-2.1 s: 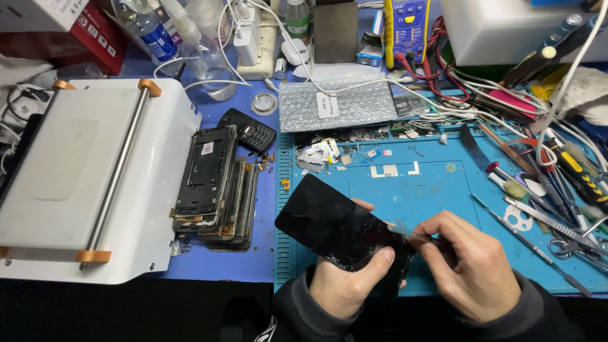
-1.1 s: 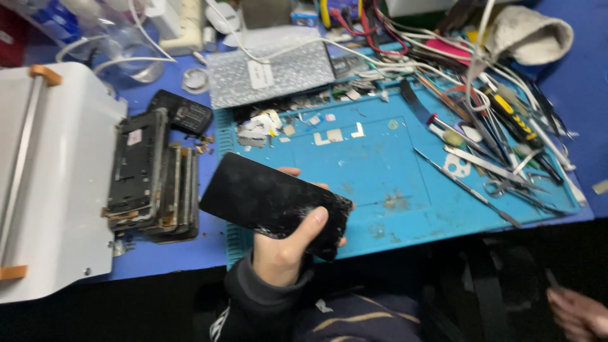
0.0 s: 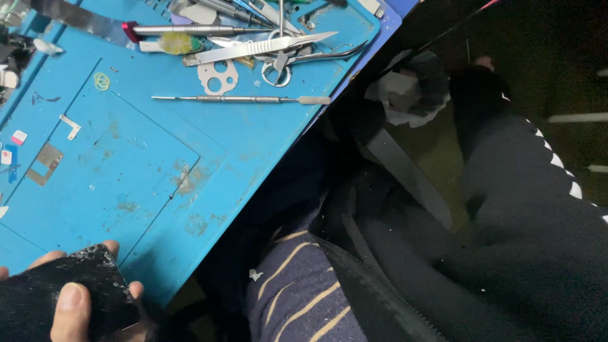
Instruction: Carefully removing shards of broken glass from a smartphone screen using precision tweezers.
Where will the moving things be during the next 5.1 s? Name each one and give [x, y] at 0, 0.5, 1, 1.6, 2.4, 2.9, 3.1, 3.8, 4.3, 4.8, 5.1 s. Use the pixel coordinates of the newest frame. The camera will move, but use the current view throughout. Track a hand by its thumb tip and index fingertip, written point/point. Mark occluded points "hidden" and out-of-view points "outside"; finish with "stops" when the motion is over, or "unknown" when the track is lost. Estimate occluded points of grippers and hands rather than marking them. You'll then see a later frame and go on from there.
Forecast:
black smartphone with cracked screen: [43, 302] [40, 322] [36, 331] [30, 321] [32, 317] [36, 314] [42, 312] [38, 314] [38, 315] [38, 318] [36, 321]
slim pointed metal precision tool: hidden hidden [194, 175] [181, 148] [190, 144] [179, 147] [181, 147] [185, 150] [186, 146] [165, 166] [151, 179]
left hand: [83, 274]/[53, 259] [94, 298]/[35, 269] [75, 318]/[33, 276] [67, 311]/[32, 271] [68, 310]/[39, 269] [86, 303]/[39, 272] [93, 300]/[51, 274] [84, 306]/[53, 273] [79, 309]/[43, 271] [87, 301]/[41, 273] [83, 305]/[39, 270]

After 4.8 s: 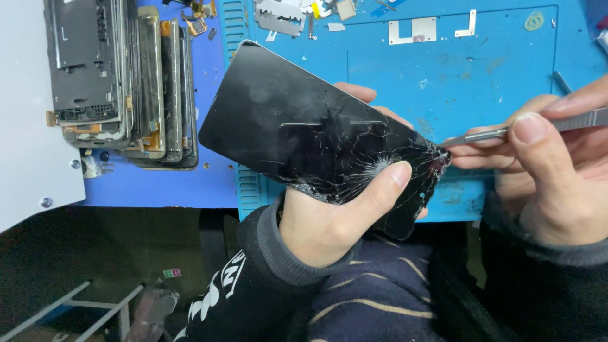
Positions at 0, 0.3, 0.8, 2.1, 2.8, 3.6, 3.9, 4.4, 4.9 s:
black smartphone with cracked screen: [323, 138] [323, 140] [336, 141] [337, 151] [337, 152] [348, 145] [344, 136] [345, 134] [349, 145]
slim pointed metal precision tool: [556, 124] [550, 126] [555, 123] [583, 121] [597, 130] [580, 107] [581, 104] [582, 99] [551, 98]
left hand: [402, 174]/[372, 105] [406, 175]/[375, 101] [408, 183]/[381, 102] [417, 186]/[387, 95] [426, 189]/[403, 103] [431, 198]/[408, 89] [426, 194]/[408, 89] [431, 191]/[406, 81] [435, 198]/[415, 80]
right hand: [530, 120]/[550, 106] [523, 114]/[549, 104] [525, 116]/[557, 100] [514, 121]/[537, 111] [511, 129]/[546, 112] [523, 111]/[543, 98] [522, 100]/[535, 100] [519, 99]/[536, 92] [500, 104]/[510, 95]

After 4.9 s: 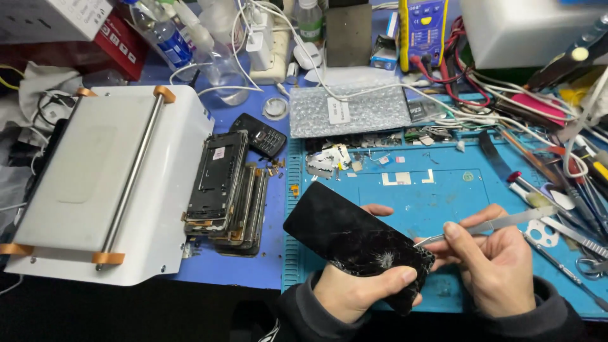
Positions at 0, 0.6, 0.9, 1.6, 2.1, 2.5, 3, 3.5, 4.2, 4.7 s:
black smartphone with cracked screen: [357, 244] [356, 246] [357, 245] [351, 243] [343, 230] [345, 230] [346, 241] [354, 240] stops
slim pointed metal precision tool: [484, 226] [485, 230] [483, 230] [502, 234] [489, 226] [487, 228] [491, 236] [495, 230] stops
left hand: [408, 273]/[391, 212] [408, 276]/[393, 220] [405, 273]/[388, 216] [399, 264]/[385, 220] [393, 253]/[379, 207] [394, 252]/[378, 205] [404, 262]/[389, 217] [400, 256]/[389, 219] [403, 257]/[393, 220] [402, 257]/[396, 221]
right hand: [454, 229]/[461, 224] [454, 230]/[462, 227] [452, 231]/[463, 226] [465, 229]/[481, 221] [450, 217]/[470, 213] [447, 217]/[467, 212] [451, 230]/[469, 224] stops

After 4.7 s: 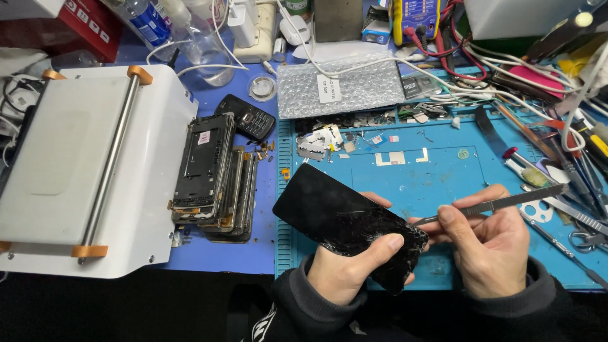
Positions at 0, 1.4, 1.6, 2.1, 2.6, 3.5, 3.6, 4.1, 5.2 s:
slim pointed metal precision tool: [485, 206] [496, 215] [499, 220] [491, 212] [477, 212] [475, 202] [476, 202] [479, 204] [483, 210]
left hand: [394, 240]/[389, 204] [391, 242]/[370, 196] [393, 244]/[374, 199] [388, 237]/[368, 191] [385, 233]/[366, 186] [387, 238]/[379, 200] [388, 240]/[381, 202] [392, 242]/[387, 205] [403, 254]/[393, 215]

